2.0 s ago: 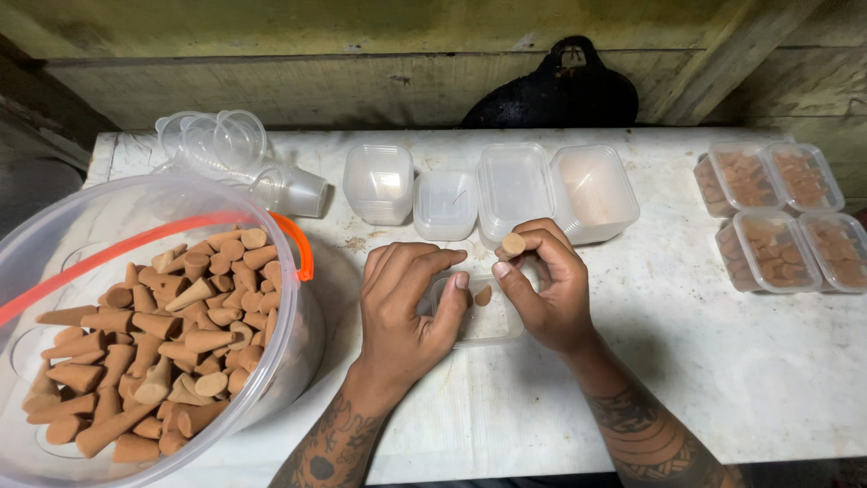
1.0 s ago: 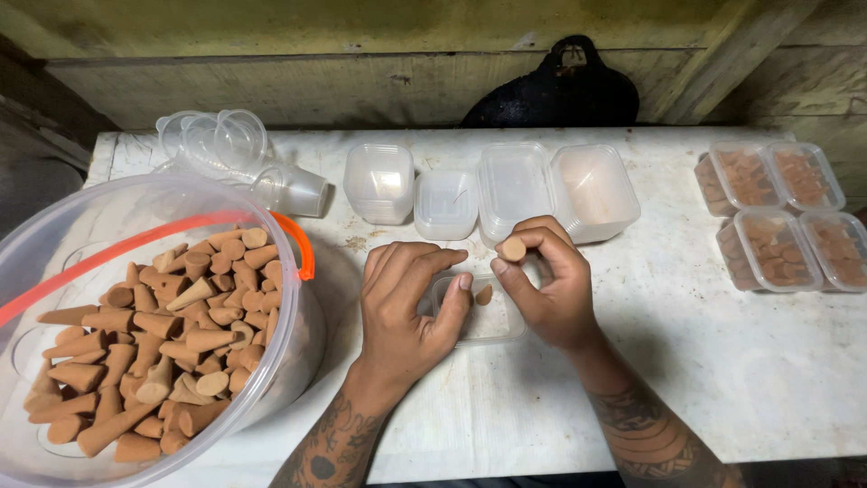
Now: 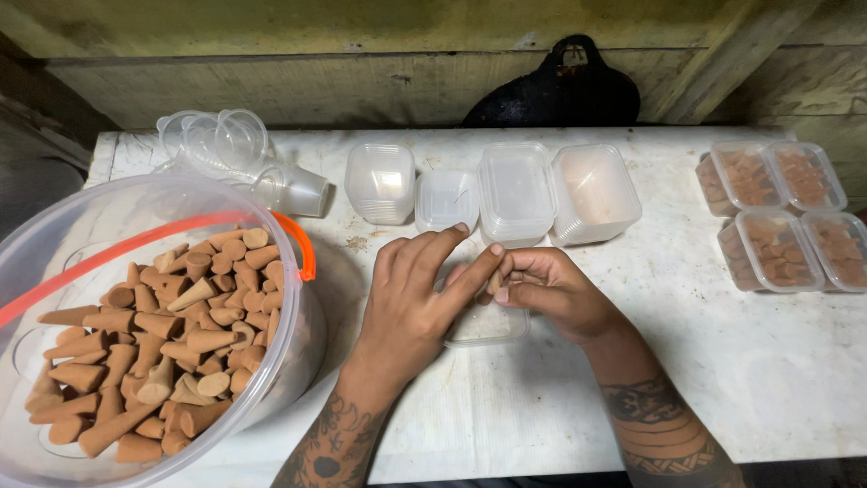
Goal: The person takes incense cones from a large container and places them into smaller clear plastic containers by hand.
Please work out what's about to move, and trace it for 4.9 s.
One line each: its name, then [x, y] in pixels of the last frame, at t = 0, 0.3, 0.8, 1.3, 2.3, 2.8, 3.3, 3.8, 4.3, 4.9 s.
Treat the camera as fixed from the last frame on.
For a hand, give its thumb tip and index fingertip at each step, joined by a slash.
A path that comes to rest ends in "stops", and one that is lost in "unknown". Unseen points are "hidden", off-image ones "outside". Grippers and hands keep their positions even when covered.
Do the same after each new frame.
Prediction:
light tan incense cone: [499, 277] [493, 284] [491, 264] [482, 270] [478, 267] [480, 264] [485, 268] [484, 270] [503, 286] [503, 295]
left hand: [468, 266]/[497, 251] [472, 270]/[490, 267] [497, 286]/[484, 267] [469, 274]/[464, 255] [476, 274]/[457, 263] [486, 283]/[467, 270] [484, 287]/[470, 272] [484, 286]/[468, 272] [472, 281]/[469, 250] [472, 280]/[469, 259]
right hand: [494, 293]/[495, 295] [495, 304]/[496, 307] [553, 222]/[524, 231] [545, 227]/[522, 235] [528, 244]/[514, 238] [511, 259]/[504, 239] [506, 256]/[503, 244] [503, 259]/[503, 250] [518, 277]/[515, 272] [511, 292]/[511, 289]

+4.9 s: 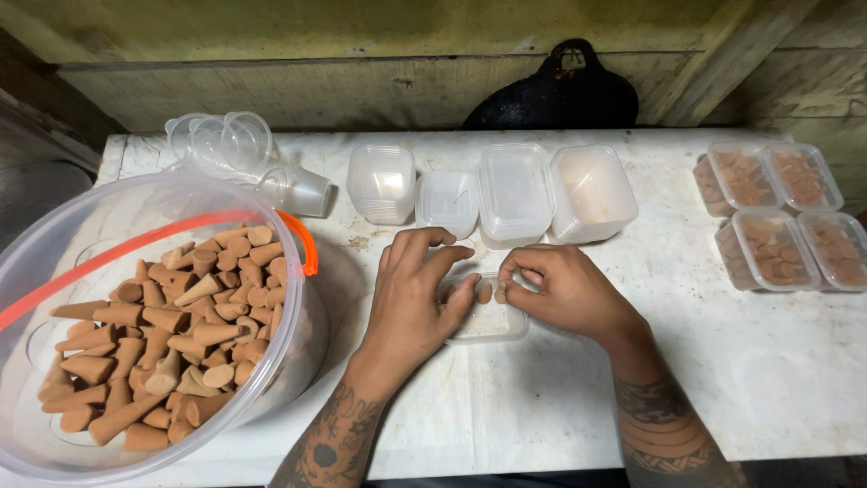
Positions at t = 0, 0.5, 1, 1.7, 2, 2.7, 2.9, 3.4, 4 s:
left hand: [471, 278]/[467, 257] [471, 278]/[467, 258] [473, 280]/[469, 260] [467, 265]/[465, 263] [476, 264]/[472, 262] [58, 304]/[57, 318] [127, 284]/[125, 289] [147, 283]/[143, 279] [176, 344]/[176, 322]
right hand: [509, 290]/[510, 288] [513, 290]/[519, 289] [511, 291]/[518, 294] [508, 258]/[508, 256] [502, 252]/[502, 255] [236, 259]/[229, 252] [172, 283]/[170, 278] [216, 289]/[226, 281] [197, 277]/[212, 277]

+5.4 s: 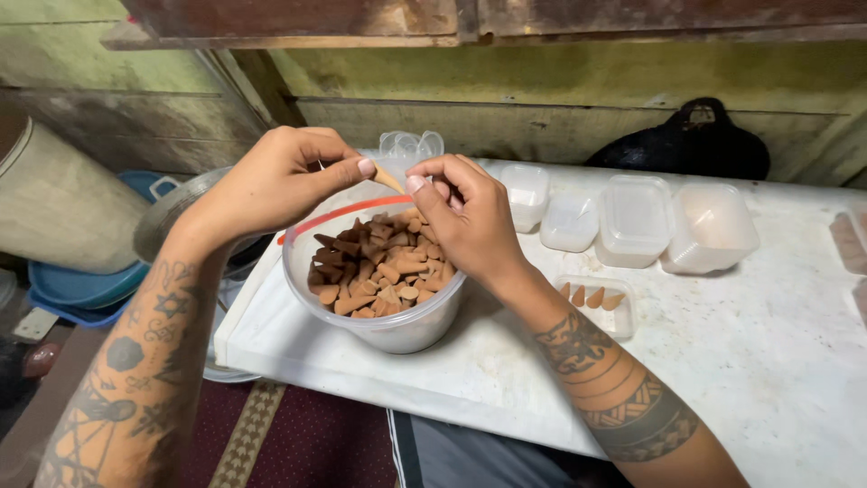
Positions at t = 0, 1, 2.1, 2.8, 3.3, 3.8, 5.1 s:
tan incense cone: [387, 179] [641, 194] [610, 249] stops
left hand: [369, 166]/[375, 179] [631, 200]/[635, 187] [599, 255]/[605, 233] [601, 259]/[602, 250] [600, 255]/[605, 238] [599, 257]/[605, 238] [593, 264]/[596, 234]
right hand: [416, 181]/[410, 176] [657, 197]/[662, 194] [628, 251]/[632, 250] stops

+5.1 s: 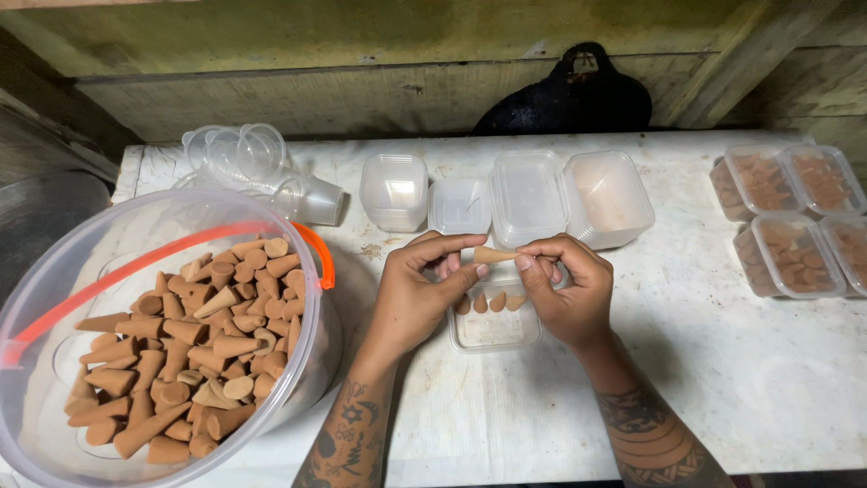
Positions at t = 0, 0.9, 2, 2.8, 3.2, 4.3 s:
right hand: [522, 253]/[520, 253] [520, 256]/[522, 257] [504, 274]/[505, 269] [501, 278]/[504, 268] [528, 248]/[523, 244] [505, 267]/[494, 259]

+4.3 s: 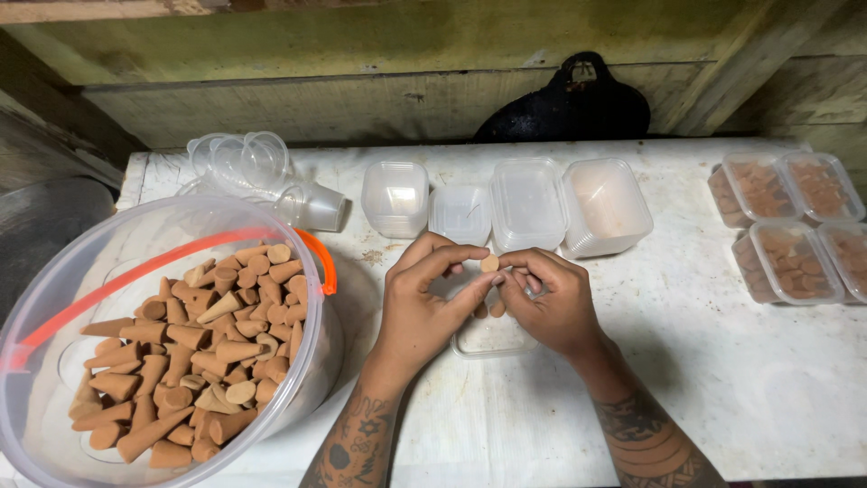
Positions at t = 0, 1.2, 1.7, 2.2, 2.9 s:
tan incense cone: [490, 264] [489, 249] [492, 244] [492, 246] [505, 255]
left hand: [496, 276]/[486, 250] [475, 256]/[464, 226] [485, 267]/[475, 231] [486, 266]/[480, 236] [492, 274]/[486, 243]
right hand: [505, 273]/[495, 265] [509, 264]/[502, 267] [514, 260]/[506, 266] [512, 261]/[507, 268] [539, 251]/[521, 265]

